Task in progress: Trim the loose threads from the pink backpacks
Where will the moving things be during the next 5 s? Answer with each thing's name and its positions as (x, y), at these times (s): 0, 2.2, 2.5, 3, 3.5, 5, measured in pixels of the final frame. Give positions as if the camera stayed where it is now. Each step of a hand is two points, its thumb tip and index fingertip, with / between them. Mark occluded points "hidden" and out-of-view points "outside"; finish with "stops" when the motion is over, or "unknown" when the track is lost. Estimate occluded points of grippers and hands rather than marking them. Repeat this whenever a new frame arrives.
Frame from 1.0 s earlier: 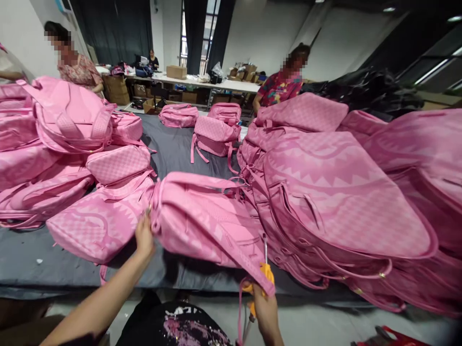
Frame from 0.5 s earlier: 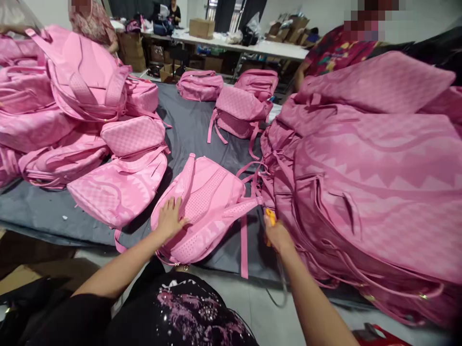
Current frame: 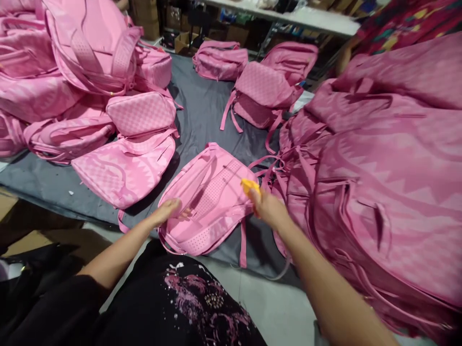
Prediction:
pink backpack: (205, 201) (211, 196) (212, 195) (214, 195) (216, 193) hidden
yellow-handled thread trimming tool: (250, 186) (240, 270) (222, 258) (222, 258) (232, 264) (226, 265)
left hand: (180, 195)/(185, 205) (180, 191)/(179, 192) (175, 194)/(177, 200) (178, 192)/(184, 197) (179, 191)/(193, 197) unknown
right hand: (248, 187)/(249, 191) (240, 280)/(245, 287) (220, 268)/(224, 274) (217, 264)/(222, 270) (229, 274)/(231, 277) (222, 274)/(222, 272)

